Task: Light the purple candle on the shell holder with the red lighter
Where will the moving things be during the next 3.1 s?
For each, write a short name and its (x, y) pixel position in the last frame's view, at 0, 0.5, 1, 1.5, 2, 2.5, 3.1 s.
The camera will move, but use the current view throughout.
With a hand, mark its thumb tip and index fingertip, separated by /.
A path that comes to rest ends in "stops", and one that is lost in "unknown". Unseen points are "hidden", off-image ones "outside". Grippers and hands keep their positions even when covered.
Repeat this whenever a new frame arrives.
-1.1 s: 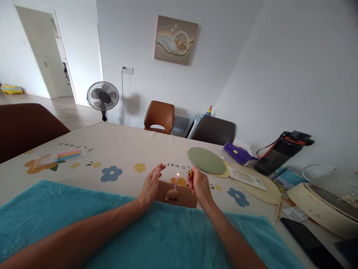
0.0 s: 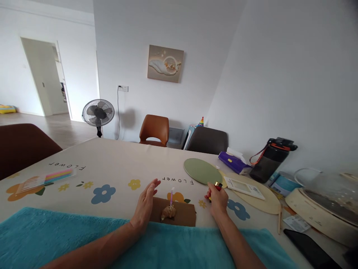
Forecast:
red lighter with gold top: (216, 189) (216, 189) (216, 188) (205, 187) (190, 190) (181, 192) (177, 194)
right hand: (208, 182)/(212, 188) (208, 183)/(212, 188) (208, 181)/(212, 188) (207, 174)/(203, 185) (190, 176)/(186, 192) (182, 179)/(182, 200) (181, 185)/(182, 199)

